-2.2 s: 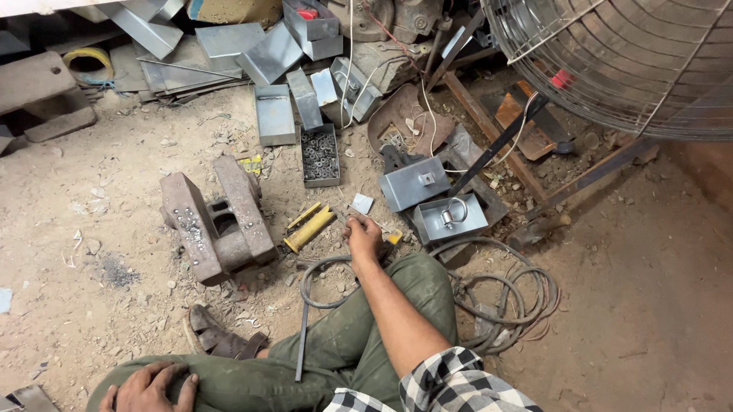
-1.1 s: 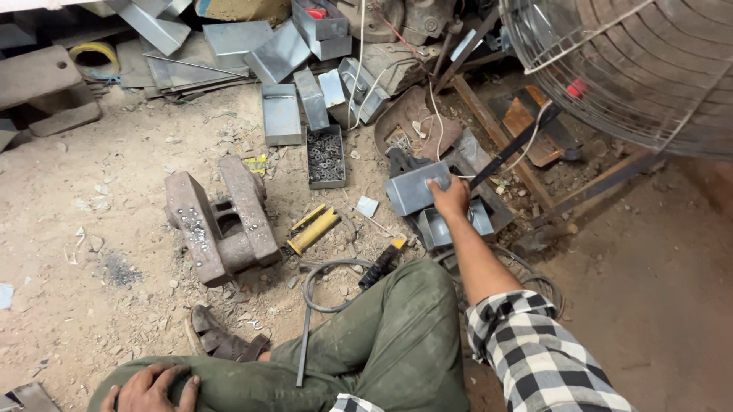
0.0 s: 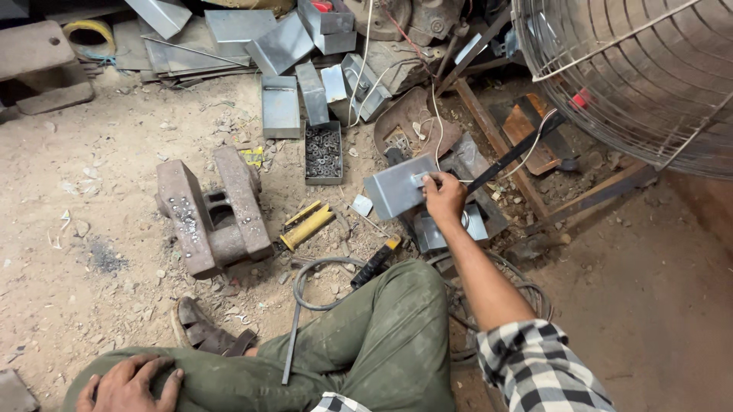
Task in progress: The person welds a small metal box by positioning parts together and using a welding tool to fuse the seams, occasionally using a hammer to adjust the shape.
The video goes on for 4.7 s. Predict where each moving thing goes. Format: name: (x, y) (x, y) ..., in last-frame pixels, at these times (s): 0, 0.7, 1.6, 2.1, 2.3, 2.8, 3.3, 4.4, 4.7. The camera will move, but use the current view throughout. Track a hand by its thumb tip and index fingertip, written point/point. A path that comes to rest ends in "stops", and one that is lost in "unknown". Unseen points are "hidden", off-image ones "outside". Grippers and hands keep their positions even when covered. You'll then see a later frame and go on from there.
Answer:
galvanized sheet metal box with slot: (401, 187) (288, 258) (275, 370) (269, 358) (269, 349) (271, 351) (277, 349) (270, 355) (267, 350)
metal ring latch with flat tab: (419, 180) (325, 257) (251, 377) (247, 369) (248, 363) (251, 365) (258, 362) (249, 370) (244, 367)
left hand: (178, 377)/(162, 363) (176, 365)/(153, 346) (227, 376)/(225, 361) (219, 382)/(221, 364) (224, 377)/(224, 363) (225, 380)/(222, 361) (231, 381)/(228, 362) (244, 382)/(248, 370) (245, 380)/(244, 352)
right hand: (426, 178)/(429, 177) (342, 251)/(339, 250) (307, 330)/(297, 322) (311, 326)/(298, 324) (310, 330)/(296, 328) (305, 335)/(292, 334) (313, 328)/(301, 331) (293, 341)/(278, 336) (290, 358)/(277, 349)

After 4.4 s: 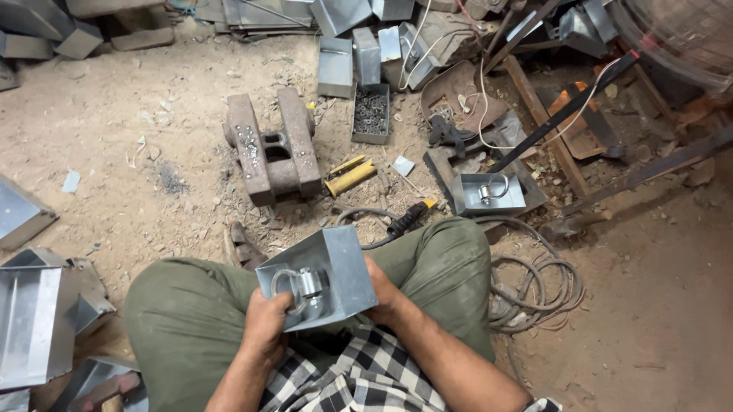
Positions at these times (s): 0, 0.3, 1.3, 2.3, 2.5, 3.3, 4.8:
galvanized sheet metal box with slot: (318, 278) (316, 272) (321, 290) (329, 272) (320, 275) (323, 290) (248, 208)
metal ring latch with flat tab: (300, 286) (297, 282) (297, 287) (301, 290) (291, 289) (363, 261) (267, 183)
left hand: (292, 299)/(297, 289) (294, 297)/(294, 274) (286, 286)/(256, 255) (294, 298)/(273, 260) (294, 302)/(284, 263) (310, 307)/(307, 271) (166, 227)/(217, 196)
right hand: (343, 266)/(328, 261) (340, 278)/(328, 270) (343, 266)/(332, 265) (353, 265)/(348, 263) (348, 269)/(344, 264) (353, 260)/(353, 262) (364, 228)/(356, 224)

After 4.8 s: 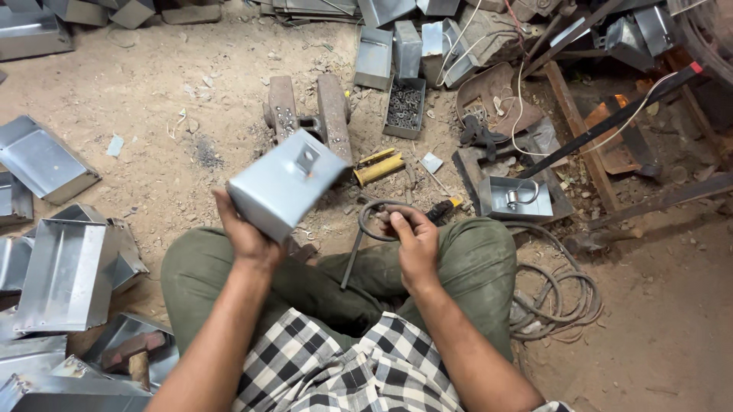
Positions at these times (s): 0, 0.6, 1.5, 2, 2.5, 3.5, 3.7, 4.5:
galvanized sheet metal box with slot: (286, 183) (273, 170) (273, 168) (278, 168) (280, 167) (274, 170) (276, 170) (282, 170)
metal ring latch with flat tab: (306, 160) (288, 150) (285, 148) (290, 152) (291, 152) (296, 153) stops
hammer with pipe head and steel handle: (354, 252) (354, 266) (360, 217) (347, 145) (372, 128) (329, 162) (330, 165) (394, 138)
left hand: (211, 194)/(257, 169) (210, 182)/(248, 163) (207, 181)/(240, 166) (211, 182)/(245, 167) (213, 183)/(248, 167) (204, 190)/(250, 161) (233, 175)/(258, 160) (235, 186)/(252, 176)
right hand: (397, 213)/(389, 208) (349, 248)/(354, 236) (368, 238)/(361, 238) (349, 189)/(344, 182) (376, 179)/(376, 156) (348, 197)/(343, 180) (345, 201)/(340, 182) (371, 180)/(367, 195)

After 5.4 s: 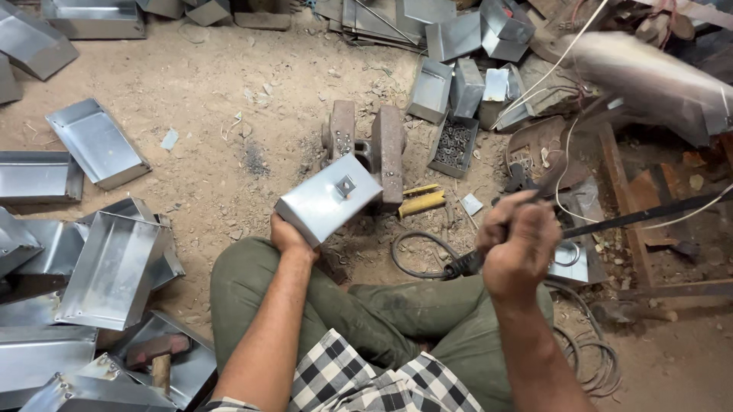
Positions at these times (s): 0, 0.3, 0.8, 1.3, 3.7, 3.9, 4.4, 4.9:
galvanized sheet metal box with slot: (329, 199) (341, 201) (334, 204) (334, 202) (421, 266) (414, 252) (430, 256) (390, 264)
metal ring latch with flat tab: (345, 187) (358, 196) (347, 196) (347, 196) (327, 210) (468, 280) outside outside
hammer with pipe head and steel handle: (573, 149) (395, 207) (378, 222) (382, 219) hidden hidden hidden hidden
left hand: (275, 212)/(295, 199) (280, 218)/(296, 209) (280, 212)/(300, 201) (278, 211)/(300, 203) (364, 228)/(357, 202) (552, 345)/(552, 310) outside (389, 280)/(434, 243)
right hand: (505, 215)/(482, 234) (408, 241)/(409, 253) (398, 253)/(398, 267) (394, 246)/(395, 257) (432, 274)/(428, 251) (420, 271)/(414, 251) (423, 273)/(407, 256) (411, 273)/(392, 254)

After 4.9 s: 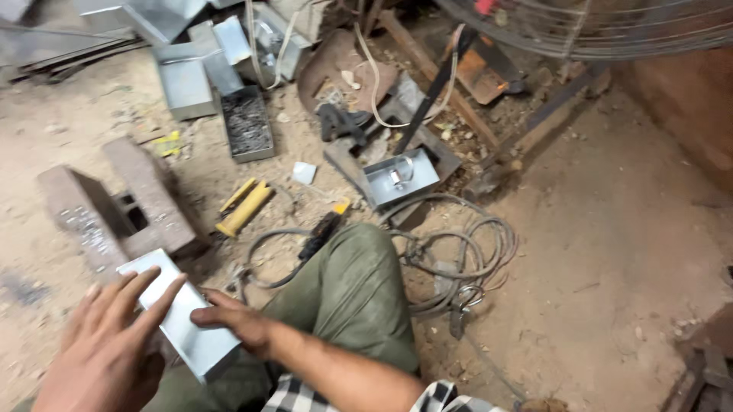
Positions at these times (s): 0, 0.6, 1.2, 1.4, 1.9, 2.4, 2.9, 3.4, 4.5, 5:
galvanized sheet metal box with slot: (180, 314) (161, 346) (69, 301) (21, 233) (34, 234) (34, 234) (42, 233) (67, 224) (65, 232) (62, 236)
black and yellow welding electrode holder: (324, 230) (324, 230) (324, 230) (324, 230) (315, 238) (314, 225) (275, 206) (275, 218) (299, 231) (317, 239)
left hand: (152, 350)/(176, 278) (62, 381)/(81, 335) (14, 310)/(36, 268) (19, 224)/(21, 195) (85, 251)/(40, 193) (103, 250)/(46, 194) (75, 247)/(30, 184) (14, 223)/(28, 193) (80, 247)/(63, 192) (88, 254)/(60, 198)
right hand: (201, 311)/(189, 296) (210, 284)/(179, 291) (213, 308)/(218, 293) (211, 315)/(221, 295) (305, 206)/(308, 218) (312, 213)/(311, 213) (271, 217)/(292, 199) (280, 210)/(279, 202) (304, 207)/(303, 211) (322, 204)/(331, 211)

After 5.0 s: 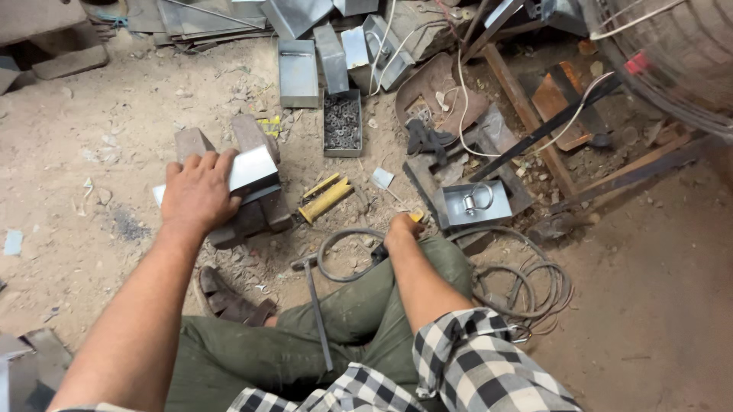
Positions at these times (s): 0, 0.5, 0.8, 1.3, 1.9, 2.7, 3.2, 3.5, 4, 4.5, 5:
galvanized sheet metal box with slot: (223, 180) (220, 179) (223, 193) (222, 197) (228, 204) (223, 203) (224, 217) (238, 205) (232, 206) (208, 175) (210, 180)
hammer with pipe head and steel handle: (316, 307) (314, 309) (325, 297) (256, 223) (252, 178) (251, 218) (273, 206) (284, 190) (299, 189) (296, 183) (270, 161)
left hand: (237, 200)/(230, 149) (232, 197)/(226, 153) (212, 163)/(214, 162) (209, 188)/(214, 169) (210, 185)/(214, 172) (207, 188)/(212, 177) (206, 201)/(211, 189) (224, 193)/(231, 179) (220, 203)/(220, 181) (207, 181)/(225, 150) (212, 177)/(226, 154)
right hand: (405, 206)/(408, 215) (310, 299)/(318, 285) (320, 288)/(325, 285) (303, 240)/(295, 221) (294, 200)/(296, 184) (298, 250)/(295, 230) (311, 232)/(312, 221) (321, 224)/(324, 209) (336, 221)/(340, 208) (333, 220)/(331, 205) (301, 203)/(298, 191)

